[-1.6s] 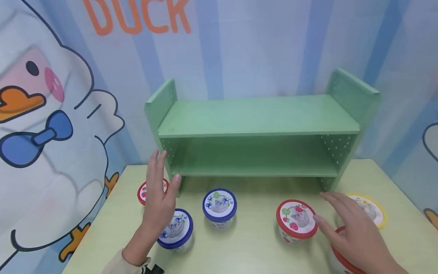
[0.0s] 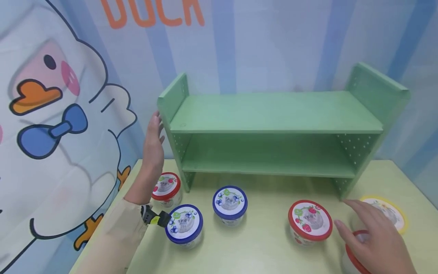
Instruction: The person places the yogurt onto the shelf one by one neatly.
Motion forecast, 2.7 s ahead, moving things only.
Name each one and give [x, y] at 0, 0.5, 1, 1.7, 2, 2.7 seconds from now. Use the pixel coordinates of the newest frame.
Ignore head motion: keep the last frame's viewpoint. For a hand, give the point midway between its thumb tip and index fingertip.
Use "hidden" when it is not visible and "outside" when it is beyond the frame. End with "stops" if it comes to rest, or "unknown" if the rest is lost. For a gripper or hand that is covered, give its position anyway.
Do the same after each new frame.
left hand: [163, 115] [162, 108] [163, 102] [168, 97] [170, 94] [169, 91]
right hand: [327, 206] [330, 207] [338, 207] [339, 210] [338, 212] [360, 213]

